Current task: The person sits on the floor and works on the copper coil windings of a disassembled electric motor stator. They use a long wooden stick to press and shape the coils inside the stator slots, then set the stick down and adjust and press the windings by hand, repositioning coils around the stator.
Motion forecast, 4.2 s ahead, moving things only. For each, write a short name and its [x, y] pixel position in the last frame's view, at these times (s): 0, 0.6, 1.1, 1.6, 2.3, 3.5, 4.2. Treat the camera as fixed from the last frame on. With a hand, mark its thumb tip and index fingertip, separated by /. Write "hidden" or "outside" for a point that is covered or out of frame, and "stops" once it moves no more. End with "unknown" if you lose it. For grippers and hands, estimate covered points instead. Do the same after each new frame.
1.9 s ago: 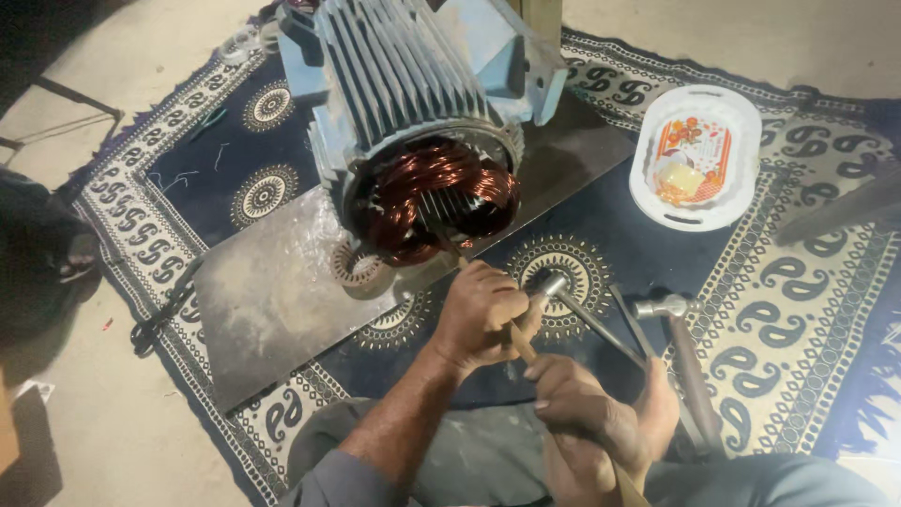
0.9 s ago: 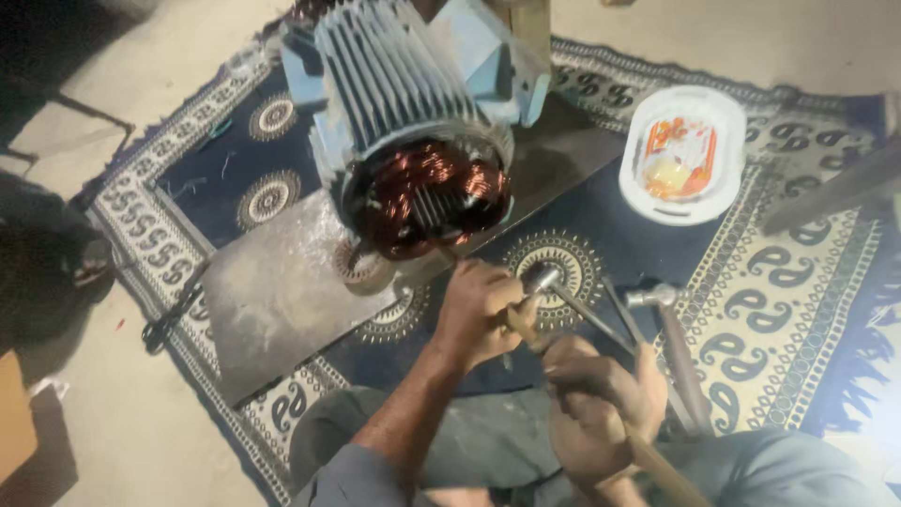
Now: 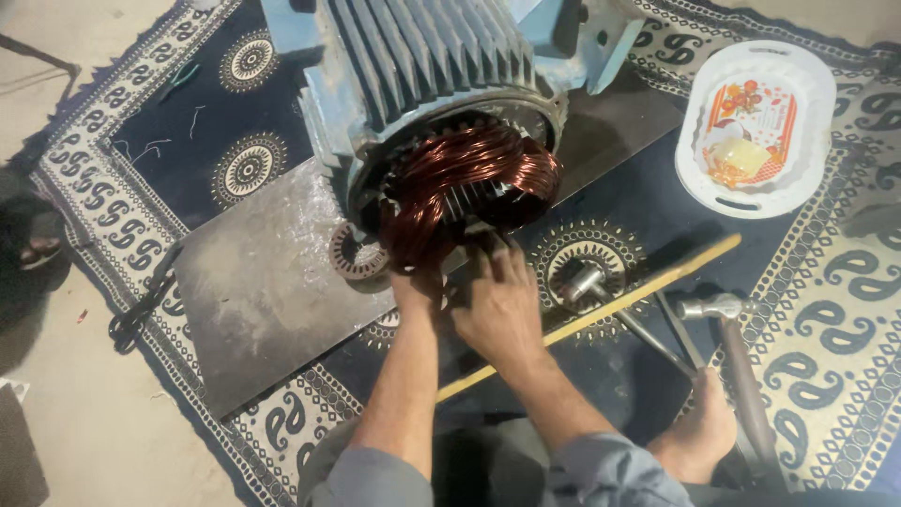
left hand: [443, 237]/[426, 215] [430, 238]/[417, 226] [433, 239]/[417, 225] [434, 239]/[413, 222] [439, 244]/[417, 233] [435, 229]/[400, 219] [440, 226]/[400, 215]
right hand: [462, 291]/[482, 250] [441, 253]/[459, 241] [443, 255]/[457, 247] [442, 254]/[454, 245] [470, 287]/[464, 260] [465, 273]/[458, 254] [456, 268]/[451, 248]

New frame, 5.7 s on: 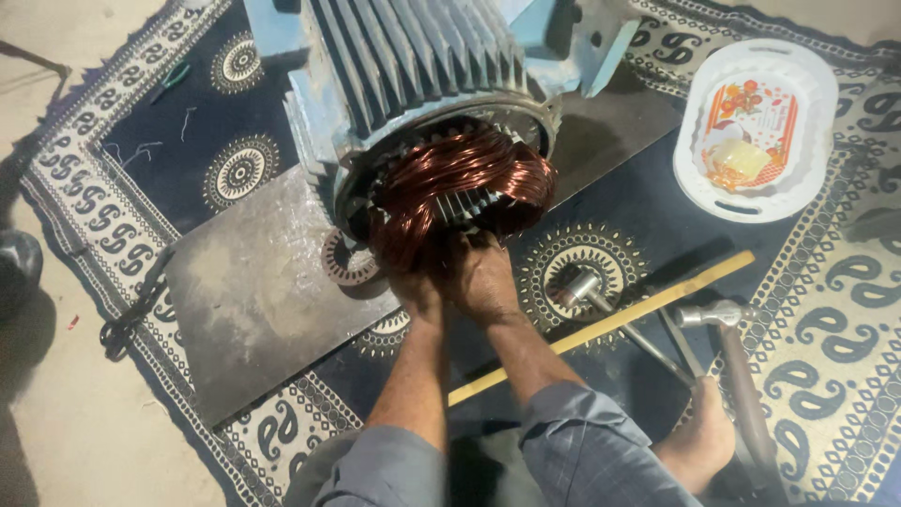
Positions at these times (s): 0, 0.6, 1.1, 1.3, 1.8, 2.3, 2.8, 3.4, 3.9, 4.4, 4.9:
copper coil windings: [456, 192] [457, 191] [455, 191] [457, 193] [459, 193] [460, 196] [457, 196] [466, 204] [467, 200] [470, 187] [482, 188]
left hand: [427, 232]/[400, 216] [430, 237]/[391, 223] [429, 229]/[406, 216] [429, 236]/[410, 215] [428, 237]/[402, 215] [434, 246]/[419, 227] [434, 238]/[414, 218] [439, 249]/[393, 224] [441, 254]/[433, 234] [503, 282]/[487, 263] [501, 278]/[491, 251]
right hand: [433, 262]/[444, 239] [441, 264]/[451, 242] [443, 262]/[448, 244] [452, 265]/[454, 252] [442, 263]/[448, 241] [445, 270]/[451, 251] [442, 262]/[448, 239] [453, 274]/[453, 264] [467, 271]/[460, 252] [555, 335]/[556, 316] [533, 248]/[555, 250]

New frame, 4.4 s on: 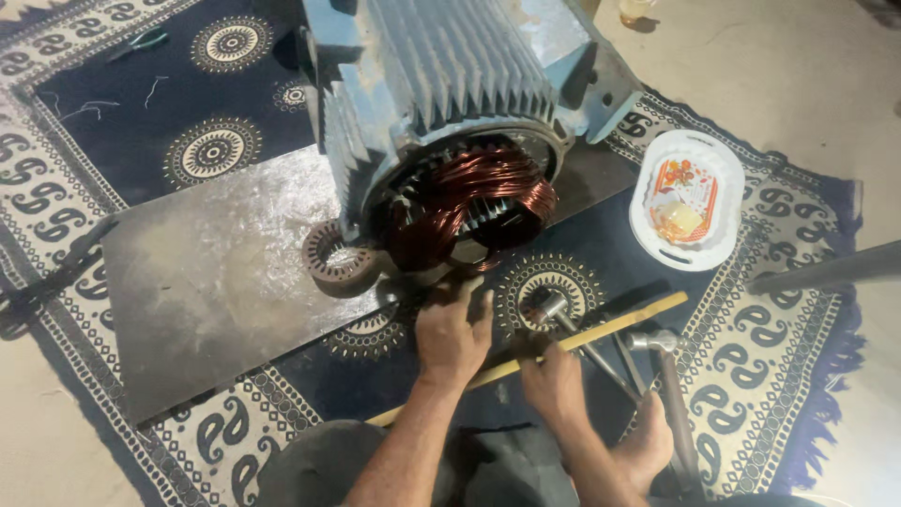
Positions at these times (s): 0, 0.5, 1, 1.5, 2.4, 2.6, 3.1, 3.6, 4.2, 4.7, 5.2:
left hand: [488, 296]/[476, 277] [487, 292]/[481, 266] [471, 287]/[458, 271] [468, 268]/[456, 250] [486, 283]/[476, 271] [474, 284]/[459, 263] [463, 273]/[454, 265] [471, 297]/[458, 260] [464, 282]/[457, 273] [458, 280]/[468, 263] [457, 307]/[456, 276]
right hand: [523, 351]/[523, 335] [505, 272]/[523, 277] [526, 280]/[528, 274] [519, 287]/[483, 265] [478, 259]/[467, 232] [481, 267]/[480, 250] [478, 268]/[471, 239] [486, 281]/[479, 260] [480, 274]/[479, 268] [483, 279]/[472, 265] [488, 319]/[486, 301]

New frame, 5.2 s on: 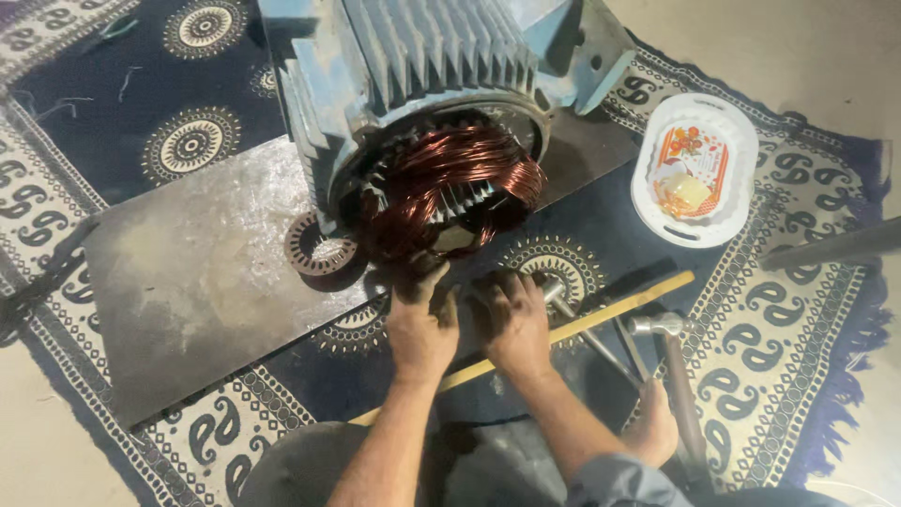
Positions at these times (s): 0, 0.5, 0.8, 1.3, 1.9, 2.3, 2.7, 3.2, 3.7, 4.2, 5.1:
left hand: [446, 295]/[443, 262] [442, 262]/[447, 262] [445, 253]/[445, 254] [436, 259]/[437, 247] [439, 267]/[439, 258] [432, 269]/[423, 258] [429, 269]/[442, 262] [428, 269]/[440, 268] [441, 263]/[434, 264] [451, 273]/[434, 261] [448, 263]/[443, 258]
right hand: [478, 306]/[476, 288] [489, 258]/[490, 251] [481, 257]/[476, 247] [485, 255]/[507, 231] [471, 260]/[497, 227] [500, 287]/[496, 262] [487, 386]/[482, 370] [485, 378]/[483, 363] [484, 375]/[485, 367] stops

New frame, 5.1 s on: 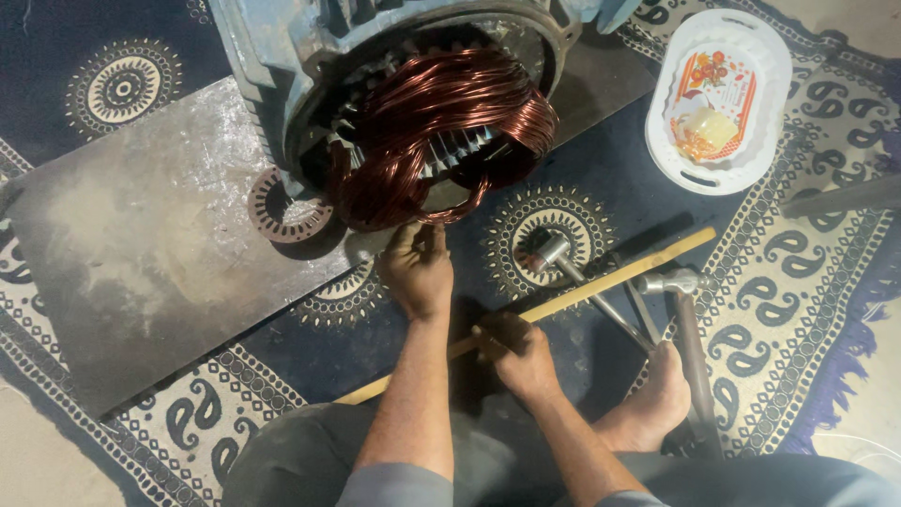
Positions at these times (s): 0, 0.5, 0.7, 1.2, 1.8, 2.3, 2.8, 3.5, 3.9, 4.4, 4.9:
copper coil windings: [442, 138] [440, 137] [443, 137] [441, 133] [437, 134] [438, 138] [441, 136] [465, 137] [462, 135] [472, 137] [476, 134]
left hand: [437, 219]/[432, 213] [448, 208]/[442, 220] [438, 201]/[435, 206] [438, 218]/[434, 226] [425, 230]/[427, 222] [426, 228]/[433, 210] [423, 235]/[418, 238] [451, 209]/[452, 200] [447, 201]/[441, 185] [454, 199]/[473, 216] [464, 203]/[480, 216]
right hand: [478, 332]/[482, 328] [479, 332]/[483, 323] [480, 332]/[482, 326] [479, 329]/[482, 326] [467, 226]/[464, 204] [458, 222]/[458, 212] [495, 235]/[504, 228] [461, 215]/[471, 216] [470, 206]/[486, 194] [477, 191]/[503, 166] [514, 144]/[501, 123]

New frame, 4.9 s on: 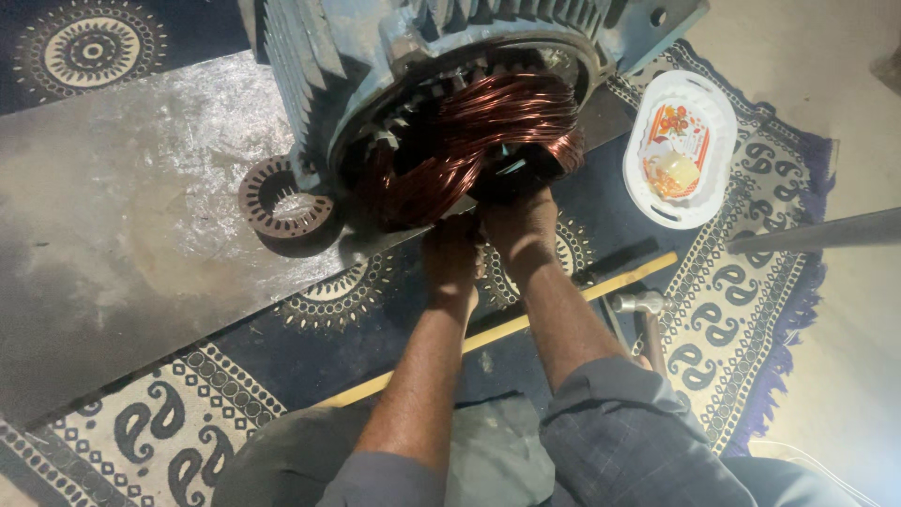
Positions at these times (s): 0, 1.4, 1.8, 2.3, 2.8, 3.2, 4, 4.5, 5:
copper coil windings: [476, 152] [481, 146] [469, 143] [460, 143] [460, 144] [459, 140] [447, 139] [443, 140] [456, 145]
left hand: [455, 215]/[471, 230] [452, 211]/[464, 227] [435, 216]/[448, 215] [420, 212]/[432, 210] [417, 221]/[431, 222] [420, 222]/[434, 223] [415, 245]/[415, 241] [428, 199]/[419, 199] [448, 193]/[417, 162]
right hand: [511, 166]/[500, 144] [487, 217]/[480, 198] [483, 220]/[473, 198] [461, 227]/[448, 210] [453, 230]/[449, 213] [449, 231]/[448, 217] [464, 328]/[467, 287] [483, 292]/[492, 277] [479, 209]/[470, 190]

